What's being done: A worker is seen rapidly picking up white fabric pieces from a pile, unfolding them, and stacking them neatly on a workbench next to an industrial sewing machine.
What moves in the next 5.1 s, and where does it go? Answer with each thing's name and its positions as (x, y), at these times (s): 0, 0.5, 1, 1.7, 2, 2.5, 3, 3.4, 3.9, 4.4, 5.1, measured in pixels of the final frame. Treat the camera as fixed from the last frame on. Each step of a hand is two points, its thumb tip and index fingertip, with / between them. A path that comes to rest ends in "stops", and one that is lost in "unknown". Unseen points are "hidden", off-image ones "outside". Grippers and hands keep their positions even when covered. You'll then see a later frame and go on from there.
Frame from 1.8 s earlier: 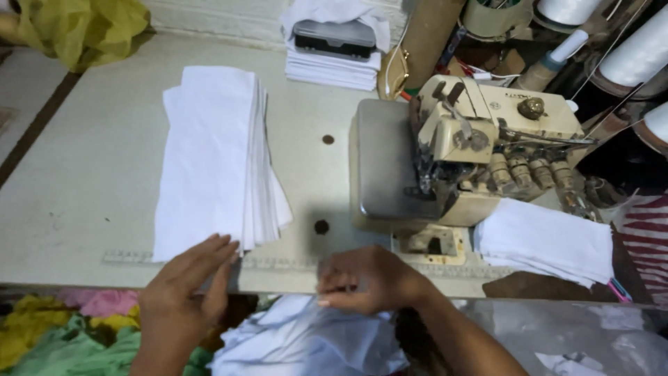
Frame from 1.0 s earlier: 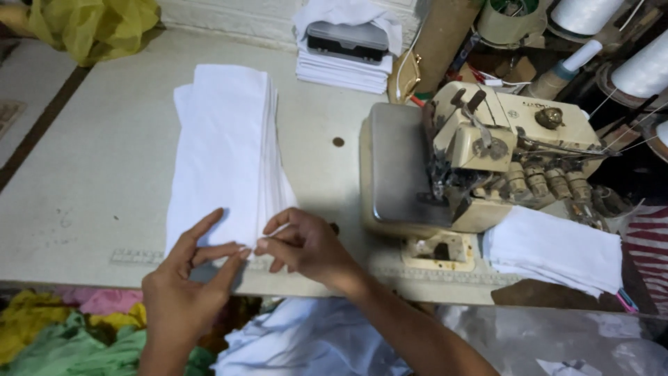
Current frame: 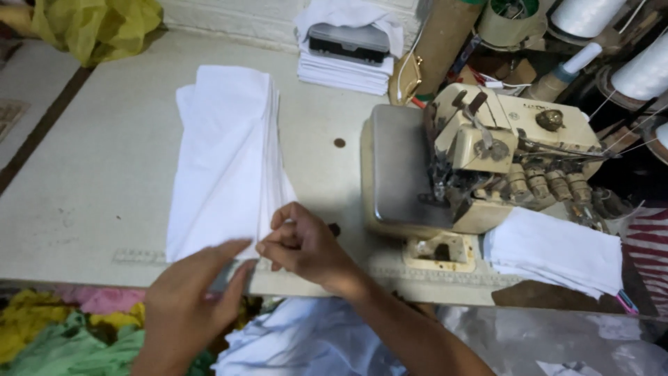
white fabric piece: (221, 165) (218, 167) (216, 169) (218, 166) (215, 166) (218, 164) (217, 161) (245, 164) (268, 155) (273, 174) (372, 275)
left hand: (243, 263)/(241, 244) (229, 257)/(227, 231) (238, 271)/(236, 262) (243, 265)/(235, 259) (233, 263)/(235, 255) (191, 238)/(198, 234) (192, 228)/(185, 214) (189, 250)/(162, 233) (237, 187)/(252, 174) (273, 250)/(255, 238) (282, 238)/(269, 196)
right hand: (259, 248)/(275, 235) (256, 240)/(262, 233) (263, 238)/(272, 238) (252, 248)/(271, 235) (255, 244)/(266, 236) (253, 256)/(270, 242) (256, 213)/(218, 196) (345, 191)/(326, 177) (356, 180)/(345, 165) (368, 175)/(351, 160) (534, 207)/(532, 193)

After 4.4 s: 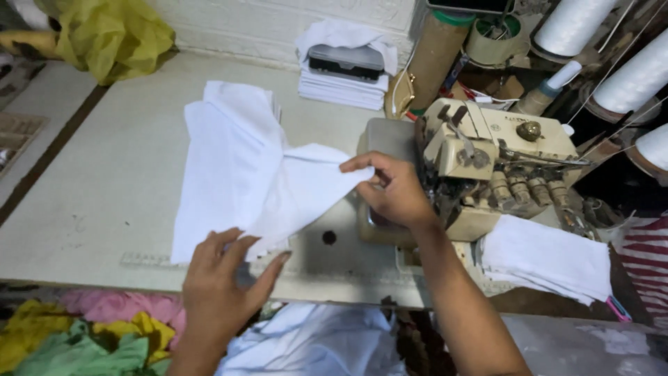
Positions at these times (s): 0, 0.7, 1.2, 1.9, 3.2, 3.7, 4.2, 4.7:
white fabric piece: (273, 183) (368, 282) (377, 287) (376, 231) (356, 298) (351, 247) (349, 247) (363, 217)
left hand: (271, 253)/(255, 240) (278, 236)/(267, 198) (294, 237)/(294, 220) (274, 151)/(275, 127) (244, 277)/(258, 288) (277, 203)/(289, 192) (281, 193)/(291, 183) (296, 139)/(302, 126)
right hand: (362, 184)/(346, 170) (511, 211)/(510, 199) (523, 223)/(518, 220) (533, 182)/(523, 178) (477, 285)/(480, 280) (445, 208)/(440, 208) (392, 312)/(390, 304) (408, 276)/(407, 274)

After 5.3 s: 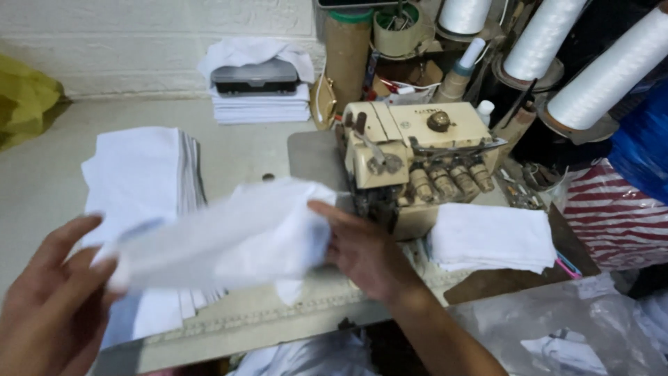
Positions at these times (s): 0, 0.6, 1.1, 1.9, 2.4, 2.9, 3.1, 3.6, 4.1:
white fabric piece: (235, 240) (395, 279) (398, 300) (291, 291) (289, 286) (289, 253) (282, 218) (253, 302) (360, 319)
left hand: (111, 266)/(104, 224) (344, 297)/(362, 265) (356, 323)/(357, 293) (197, 269)/(213, 248) (199, 258)/(213, 236) (197, 193)/(203, 166) (187, 191)/(186, 162) (139, 338)/(147, 322) (380, 365)/(359, 262)
right hand: (336, 225)/(314, 208) (390, 285)/(405, 237) (453, 317)/(450, 304) (374, 215)/(374, 214) (351, 333)/(346, 324) (349, 299)/(347, 292) (342, 249)/(333, 221) (383, 258)/(379, 249) (359, 315)/(353, 309)

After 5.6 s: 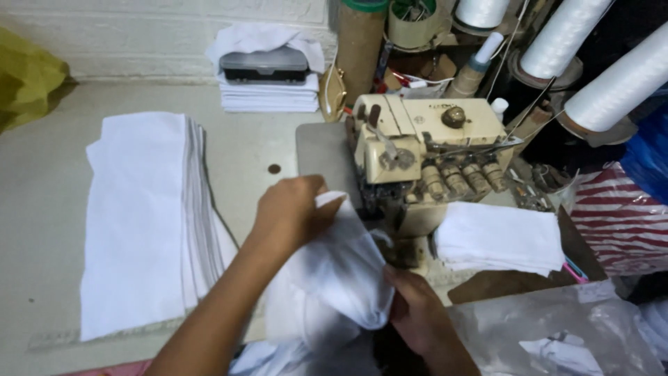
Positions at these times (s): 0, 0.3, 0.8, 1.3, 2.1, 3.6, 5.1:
white fabric piece: (332, 272) (328, 251) (327, 228) (331, 281) (320, 249) (306, 237) hidden
left hand: (342, 199)/(320, 199) (349, 173)/(339, 160) (337, 276)/(334, 260) (279, 270)/(281, 253) (276, 293)/(276, 245) (314, 326)/(292, 292) (151, 317)/(148, 310)
right hand: (386, 290)/(379, 267) (387, 251)/(373, 249) (339, 280)/(338, 245) (370, 365)/(374, 347) (349, 301)/(369, 290) (321, 262)/(307, 224) (189, 288)/(189, 277)

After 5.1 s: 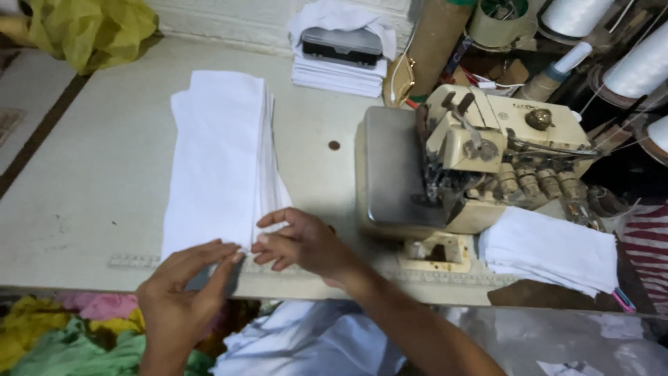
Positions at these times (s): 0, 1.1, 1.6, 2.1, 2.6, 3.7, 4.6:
white fabric piece: (214, 165) (214, 167) (211, 169) (211, 168) (212, 168) (236, 169) (259, 176)
left hand: (233, 256)/(232, 249) (169, 239)/(169, 234) (220, 269)/(224, 259) (219, 262)/(220, 256) (221, 264)/(222, 257) (174, 247)/(161, 233) (192, 220)/(213, 210)
right hand: (263, 238)/(260, 229) (251, 254)/(262, 235) (247, 251)/(267, 241) (238, 250)/(245, 234) (239, 250)/(261, 238) (320, 177)/(303, 174) (342, 172)/(333, 160)

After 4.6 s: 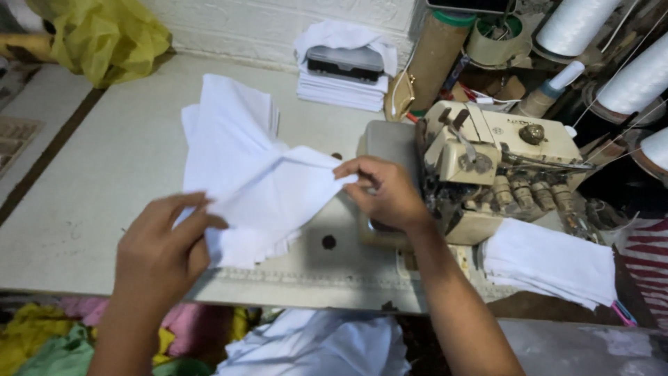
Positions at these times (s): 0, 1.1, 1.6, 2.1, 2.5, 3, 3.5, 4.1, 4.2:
white fabric piece: (266, 188) (367, 290) (361, 244) (390, 232) (396, 315) (392, 322) (364, 335) (354, 274) (354, 273)
left hand: (203, 230)/(223, 221) (254, 273)/(234, 248) (260, 201)/(258, 194) (271, 218)/(272, 216) (273, 224)/(271, 222) (233, 336)/(262, 298) (254, 290)/(247, 302) (274, 220)/(286, 207) (275, 218)/(287, 205)
right hand: (346, 185)/(338, 174) (515, 202)/(514, 194) (502, 197)/(490, 188) (515, 235)/(505, 222) (551, 245)/(554, 236) (580, 315)/(596, 304) (497, 291)/(496, 286) (442, 217)/(443, 216) (444, 215)/(444, 214)

